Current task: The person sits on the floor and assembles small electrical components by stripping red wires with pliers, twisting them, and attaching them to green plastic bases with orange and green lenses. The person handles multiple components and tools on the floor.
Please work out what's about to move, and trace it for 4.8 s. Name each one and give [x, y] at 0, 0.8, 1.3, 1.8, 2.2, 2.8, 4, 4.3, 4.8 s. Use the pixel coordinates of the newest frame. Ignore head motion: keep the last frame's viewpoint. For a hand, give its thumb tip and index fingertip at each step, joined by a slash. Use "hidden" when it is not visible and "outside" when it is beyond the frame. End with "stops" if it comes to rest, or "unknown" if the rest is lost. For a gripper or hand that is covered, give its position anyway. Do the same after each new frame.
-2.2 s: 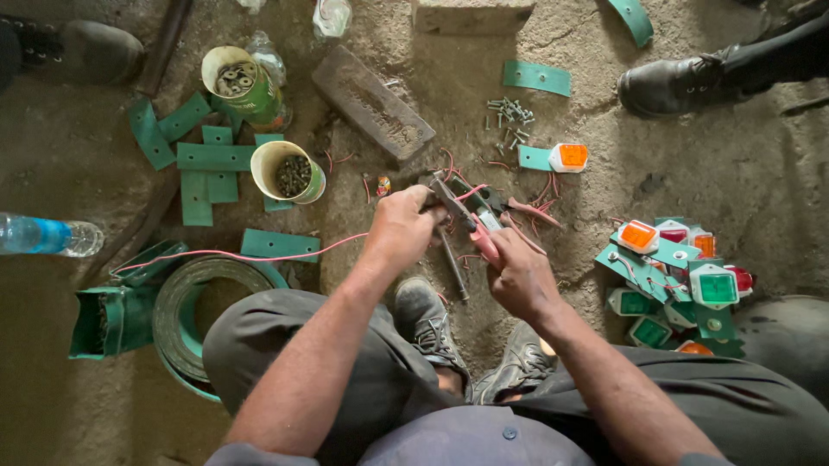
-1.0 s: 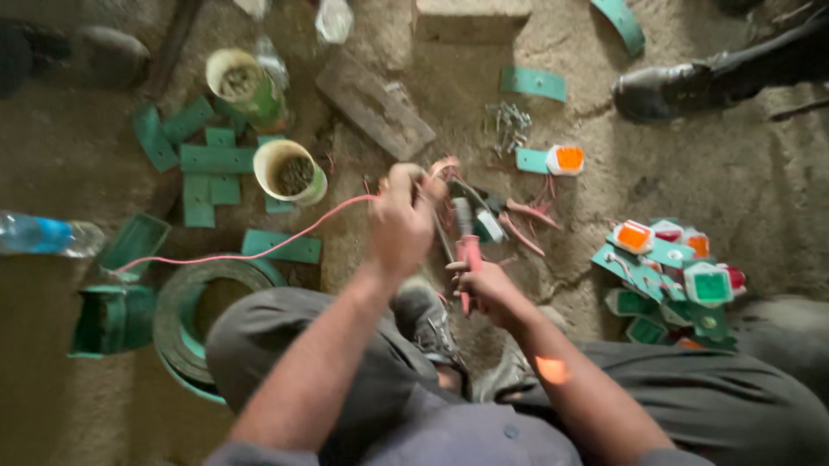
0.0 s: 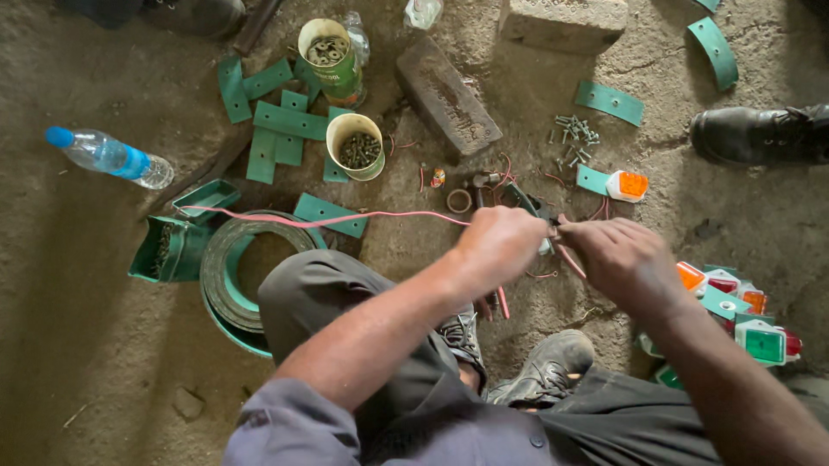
long red wire: [382, 214] [461, 249] [584, 261] [482, 332] [443, 262] [608, 270] [601, 265] [554, 316] [552, 320]
left hand: [529, 241]/[530, 241] [567, 255]/[566, 252] [557, 265]/[559, 261] [563, 265]/[565, 256] [562, 260]/[559, 255] [588, 267]/[598, 257] [583, 263]/[605, 252] [604, 255]/[605, 261] [592, 255]/[597, 263]
right hand: [569, 239]/[566, 227] [614, 266]/[615, 263] [613, 248]/[606, 274] [610, 247]/[601, 274] [608, 247]/[602, 275] [621, 269]/[600, 281] [608, 274]/[592, 268] [615, 268]/[605, 262] [601, 271]/[597, 264]

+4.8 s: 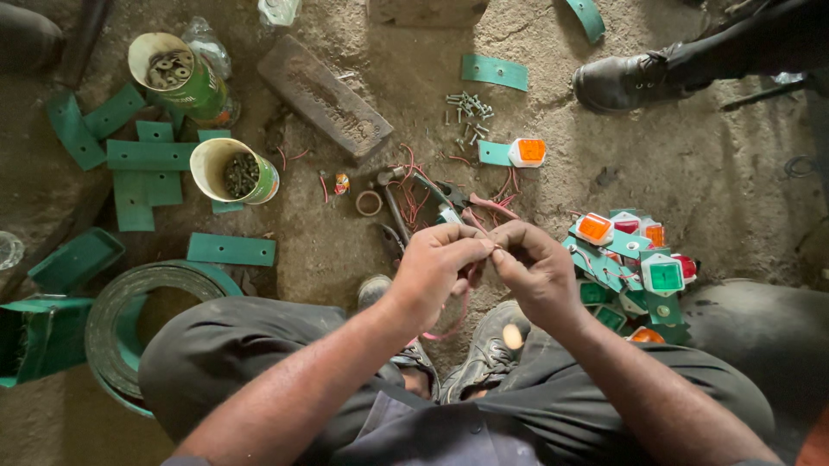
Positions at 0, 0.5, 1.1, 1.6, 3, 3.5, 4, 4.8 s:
red-handled combination pliers: [392, 243] [392, 243] [392, 243] [392, 243] [392, 243] [392, 243] [409, 262] [421, 258]
long red wire: [460, 317] [389, 265] [389, 266] [387, 270] [425, 239] [387, 274] [381, 267] [375, 270]
left hand: [483, 243]/[489, 249] [480, 239]/[477, 232] [491, 253]/[487, 240] [483, 244]/[479, 235] [419, 245]/[418, 237] [409, 217]/[406, 209] [399, 209]/[395, 203] [390, 200]/[385, 198]
right hand: [495, 256]/[491, 249] [509, 250]/[496, 234] [506, 247]/[503, 245] [498, 248]/[499, 250] [505, 233]/[505, 236] [447, 281]/[449, 262] [425, 286]/[424, 277] [450, 297]/[429, 276]

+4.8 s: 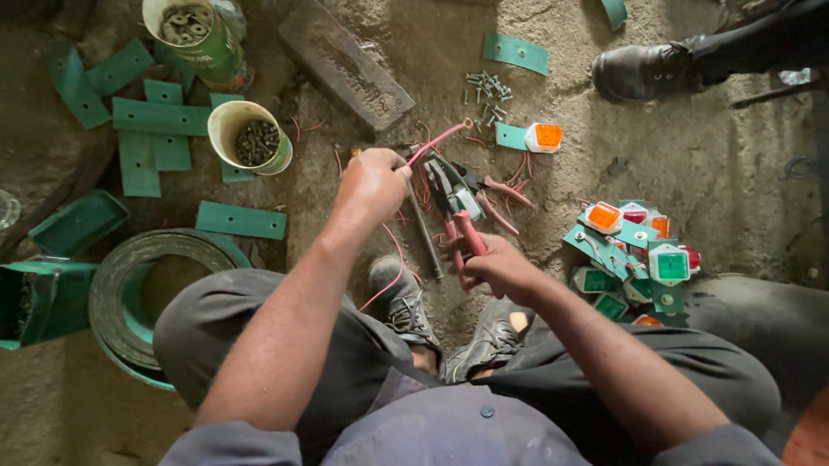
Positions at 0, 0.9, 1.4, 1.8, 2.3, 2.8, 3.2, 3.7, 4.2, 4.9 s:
red-handled combination pliers: [455, 217] [460, 211] [452, 217] [456, 221] [460, 205] [469, 203] [467, 197] [504, 192] [510, 188] [472, 196]
long red wire: [392, 241] [413, 242] [411, 304] [404, 238] [409, 248] [413, 247] [409, 247] [406, 235] [404, 228] [420, 241]
left hand: [411, 170]/[405, 169] [426, 189]/[423, 193] [425, 199]/[456, 171] [417, 154]/[416, 150] [429, 176]/[425, 169] [443, 180]/[444, 167] [440, 169]/[436, 173] [425, 168]/[419, 168] [351, 169]/[342, 149] [423, 156]/[424, 153]
right hand: [466, 271]/[445, 250] [474, 256]/[457, 224] [446, 265]/[433, 256] [451, 262]/[446, 245] [470, 255]/[461, 223] [478, 244]/[469, 227] [481, 241]/[467, 220] [497, 236]/[480, 217] [497, 234]/[484, 213] [474, 258]/[452, 224]

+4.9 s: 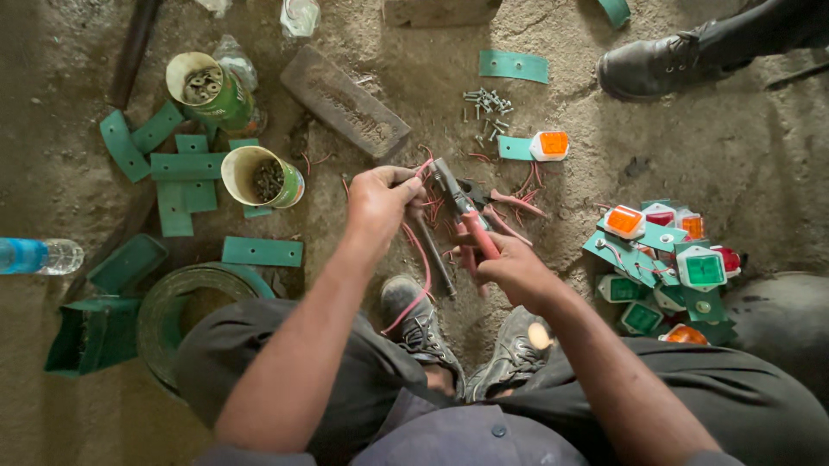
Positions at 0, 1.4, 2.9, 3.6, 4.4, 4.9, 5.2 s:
red-handled combination pliers: [465, 214] [461, 216] [438, 256] [397, 245] stops
long red wire: [424, 259] [397, 295] [406, 277] [415, 309] [399, 330] [426, 317] [385, 279]
left hand: [421, 178]/[423, 175] [431, 207]/[430, 203] [410, 186]/[413, 193] [428, 208]/[430, 219] [452, 229]/[458, 226] [466, 249]/[474, 240] [467, 235]/[464, 232]
right hand: [478, 273]/[456, 241] [481, 252]/[468, 230] [450, 294]/[452, 267] [443, 217]/[426, 204] [500, 244]/[501, 198] [500, 239]/[508, 236] [505, 223]/[493, 222]

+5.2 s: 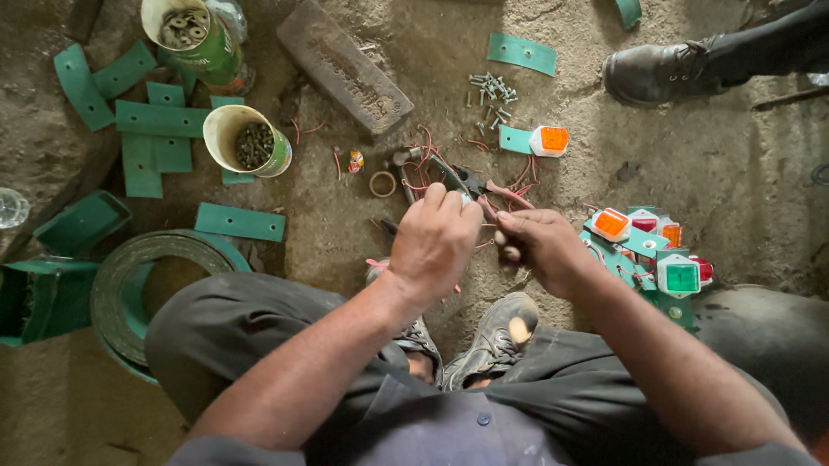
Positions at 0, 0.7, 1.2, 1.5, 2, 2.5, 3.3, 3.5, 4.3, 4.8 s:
long red wire: [377, 265] [483, 227] [405, 325] [415, 315] [429, 312] [494, 234] [416, 317] [422, 318] [493, 240] [419, 303]
left hand: [468, 225]/[467, 222] [454, 232]/[460, 229] [471, 229]/[484, 220] [473, 228]/[488, 222] [501, 247]/[501, 212] [486, 236]/[505, 214] [491, 235]/[493, 225] [496, 230]/[497, 226] [497, 223]/[502, 222] [485, 219]/[490, 218]
right hand: [504, 215]/[492, 213] [502, 221]/[507, 233] [518, 203]/[501, 230] [504, 229]/[494, 247] [512, 230]/[491, 230] [509, 229]/[488, 224] [508, 235]/[498, 230] [506, 235]/[498, 229] [506, 231]/[504, 225] [506, 232]/[507, 213]

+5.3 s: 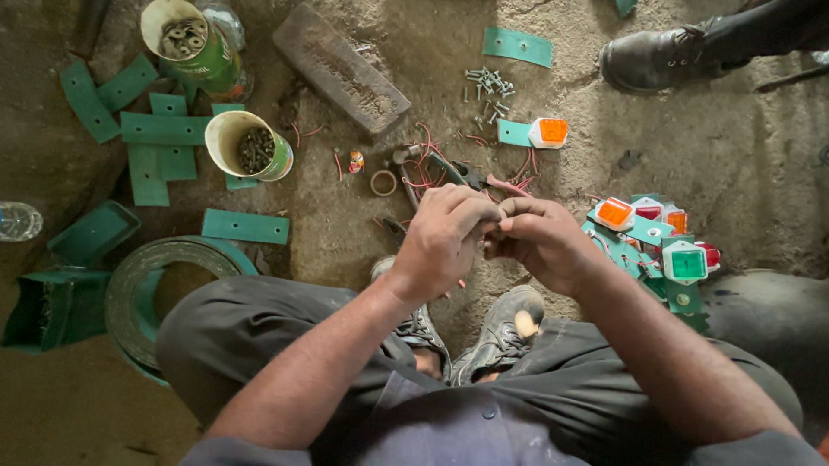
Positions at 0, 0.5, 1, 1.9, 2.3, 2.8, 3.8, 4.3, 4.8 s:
red-handled combination pliers: [394, 228] [394, 228] [394, 228] [394, 228] [394, 228] [415, 253] [464, 226] [485, 231] [476, 255]
long red wire: [496, 225] [490, 218] [490, 215] [434, 219] [402, 249] [407, 251] [409, 261] [414, 241] [407, 241]
left hand: [487, 225]/[494, 217] [485, 212]/[485, 211] [474, 229]/[482, 214] [426, 219]/[425, 214] [422, 178]/[423, 183] [409, 182]/[415, 185] [427, 195]/[426, 194] [426, 183]/[430, 172] [422, 204]/[437, 196]
right hand: [508, 222]/[495, 222] [492, 226]/[491, 223] [496, 221]/[489, 219] [507, 206]/[508, 206] [444, 276]/[443, 265] [434, 279]/[439, 264] [482, 265]/[464, 232] [483, 256]/[482, 224] [454, 275]/[448, 246]

